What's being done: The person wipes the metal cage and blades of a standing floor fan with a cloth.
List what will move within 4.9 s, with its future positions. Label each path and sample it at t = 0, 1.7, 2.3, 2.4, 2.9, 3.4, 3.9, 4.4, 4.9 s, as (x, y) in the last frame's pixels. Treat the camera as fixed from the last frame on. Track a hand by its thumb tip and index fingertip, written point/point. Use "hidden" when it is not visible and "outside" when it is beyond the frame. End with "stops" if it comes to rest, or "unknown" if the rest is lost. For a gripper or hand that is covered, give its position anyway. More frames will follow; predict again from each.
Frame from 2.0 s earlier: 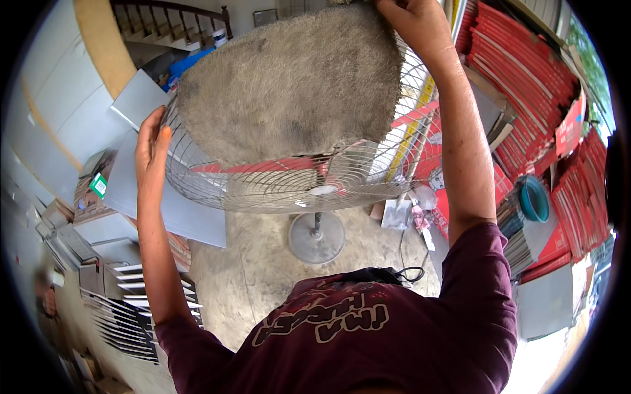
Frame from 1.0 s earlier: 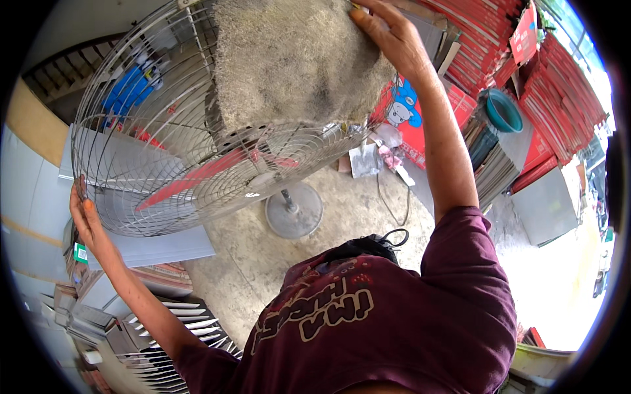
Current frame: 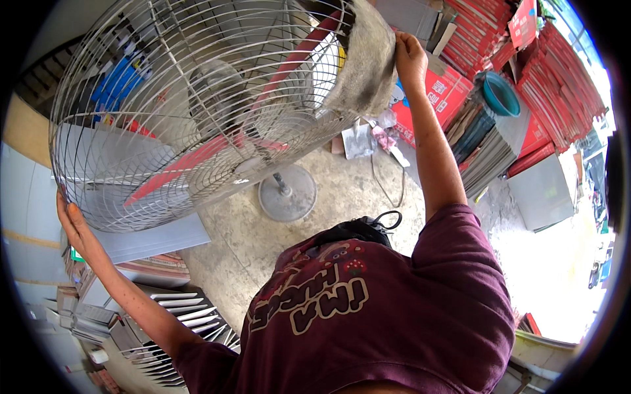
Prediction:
dirty grey-brown cloth: (367, 64) (252, 225) (84, 130) (83, 137) (97, 193) (81, 208) (80, 214) (75, 203) (102, 172)
left hand: (68, 204)/(60, 191) (244, 228)/(233, 217) (53, 172)/(41, 154) (58, 170)/(48, 147) (78, 209)/(69, 198) (82, 217)/(70, 205) (105, 219)/(76, 209) (46, 200)/(44, 179) (83, 212)/(89, 202)
right hand: (397, 36)/(396, 34) (254, 216)/(239, 204) (279, 218)/(270, 212) (282, 216)/(274, 211) (271, 208)/(261, 201) (141, 230)/(115, 203) (111, 218)/(105, 204) (27, 158)/(31, 125) (53, 103)/(56, 77)

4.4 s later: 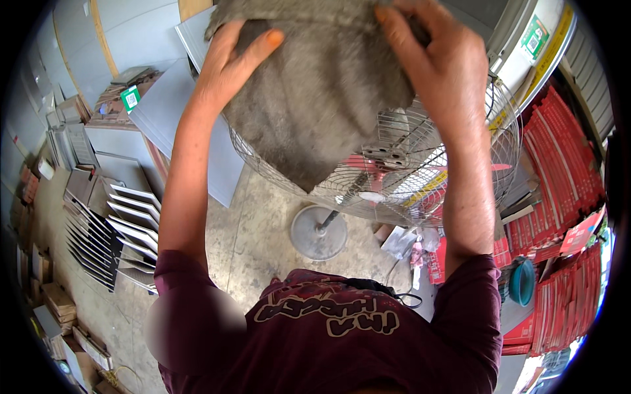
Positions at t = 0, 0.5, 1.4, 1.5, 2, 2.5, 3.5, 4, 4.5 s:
dirty grey-brown cloth: (311, 84) (318, 91) (286, 104) (284, 100) (294, 85) (386, 85) (473, 144) (479, 142) (450, 112)
left hand: (279, 38)/(259, 22) (229, 84)/(232, 83) (224, 125)/(225, 123) (218, 130)/(219, 127) (210, 105)/(211, 103) (237, 59)/(235, 56) (492, 79)/(496, 73) (503, 65)/(502, 62) (389, 7)/outside
right hand: (382, 21)/(394, 13) (407, 32)/(409, 18) (358, 30)/(362, 29) (353, 32)/(358, 31) (403, 38)/(397, 29) (513, 73)/(513, 73) (511, 180)/(509, 177) (509, 183)/(507, 184) (521, 161)/(522, 156)

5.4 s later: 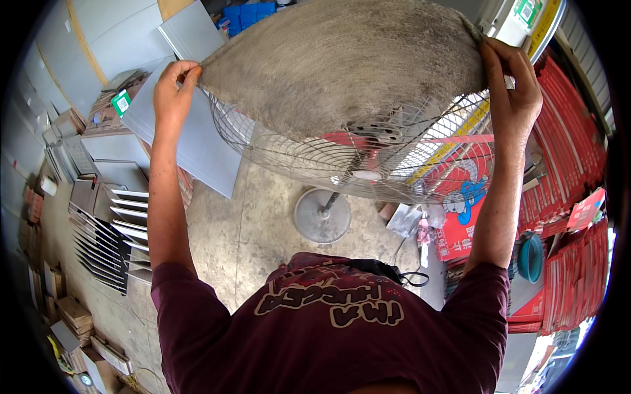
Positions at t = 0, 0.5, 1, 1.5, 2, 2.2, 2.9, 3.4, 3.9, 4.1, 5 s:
dirty grey-brown cloth: (345, 64) (328, 69) (342, 65) (397, 79) (460, 106) (471, 118) (444, 101) (353, 73) (302, 66) (283, 74) (325, 67)
left hand: (198, 69)/(196, 66) (200, 84)/(206, 89) (195, 73)/(193, 59) (251, 23)/(247, 2) (425, 13)/(443, 2) (471, 35)/(485, 32) outside (202, 45)/(205, 34) (194, 89)/(196, 82) (201, 106)/(202, 101) (197, 82)/(196, 75)
right hand: (487, 52)/(489, 40) (466, 37)/(468, 17) (485, 42)/(482, 25) (529, 87)/(528, 76) (525, 132)/(525, 124) (514, 149)/(513, 145) (534, 131)/(535, 120) (510, 70)/(508, 54) outside outside (467, 0)/outside

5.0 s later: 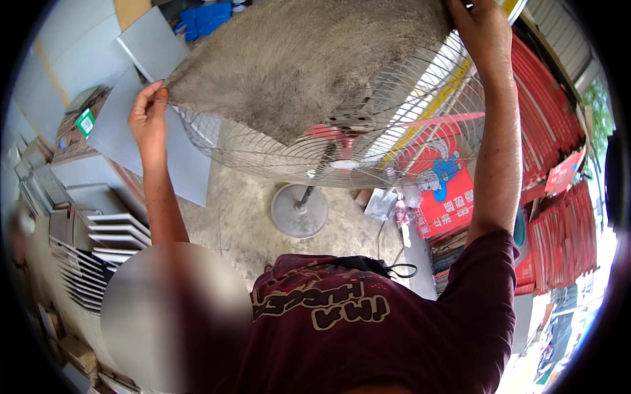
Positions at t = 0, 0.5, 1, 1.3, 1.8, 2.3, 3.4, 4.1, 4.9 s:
dirty grey-brown cloth: (301, 61) (390, 61) (443, 89) (454, 100) (462, 136) (461, 133) (325, 57) (284, 63) (359, 60)
left hand: (164, 89)/(162, 81) outside (433, 12)/(443, 6) (472, 34)/(480, 34) (495, 77)/(494, 75) (494, 61)/(491, 55) (176, 57)/(178, 52) (172, 107)/(173, 102) (188, 19)/(191, 8)
right hand: outside (500, 69)/(496, 61) (488, 114)/(486, 109) (484, 132)/(482, 126) (473, 159)/(473, 155) (482, 162)/(480, 157) (488, 48)/(485, 34) (423, 14)/outside (503, 47)/(500, 34)

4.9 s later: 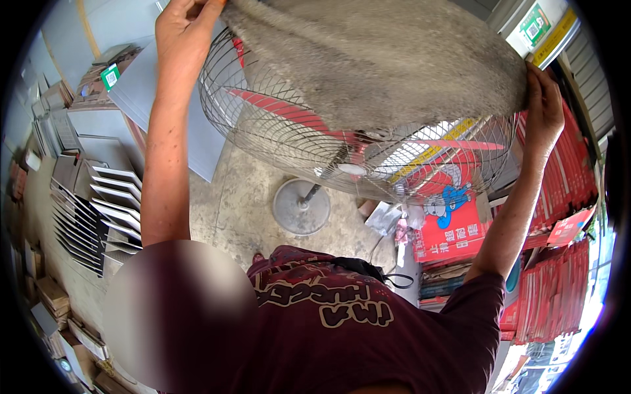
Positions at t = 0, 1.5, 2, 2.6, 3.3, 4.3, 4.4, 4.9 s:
dirty grey-brown cloth: (380, 61) (477, 132) (475, 123) (438, 80) (355, 54) (306, 56) (300, 58) (313, 59)
left hand: outside (497, 68)/(504, 64) (495, 43)/(495, 42) outside (201, 22)/(205, 16) (193, 78)/(195, 74) (193, 84)/(195, 80) (182, 83)/(184, 78)
right hand: (532, 77)/(531, 64) (499, 166)/(498, 161) (499, 172)/(498, 167) (519, 150)/(520, 142) (512, 102)/(512, 86) (453, 48)/(441, 24) (441, 40)/(426, 17) (463, 35)/(450, 15)

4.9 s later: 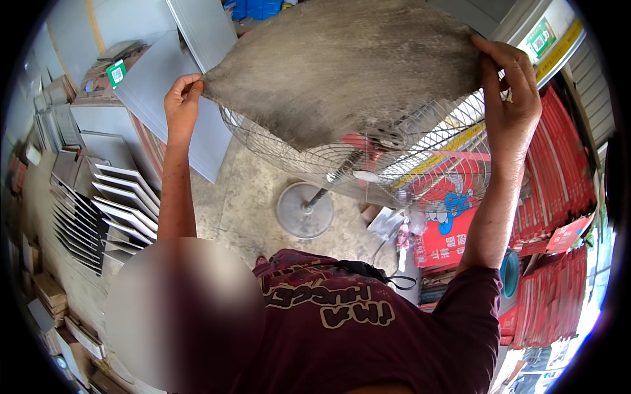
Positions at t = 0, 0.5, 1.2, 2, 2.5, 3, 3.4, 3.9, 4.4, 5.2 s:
dirty grey-brown cloth: (345, 69) (413, 79) (462, 104) (479, 152) (478, 164) (482, 145) (477, 123) (458, 105) (428, 89) (381, 73)
left hand: (200, 81)/(202, 76) (244, 28)/(247, 20) (436, 9)/outside (526, 118)/(533, 119) (534, 131)/(536, 131) (534, 83)/(534, 82) (486, 10)/(487, 4) outside outside (207, 47)/(209, 41)
right hand: (489, 61)/(481, 43) (536, 111)/(535, 96) (523, 156)/(524, 146) (485, 194)/(486, 187) (472, 200)/(473, 195) (485, 201)/(488, 193) (500, 191)/(504, 182) (515, 174)/(519, 165) (522, 150)/(527, 140) (517, 109)/(518, 97)

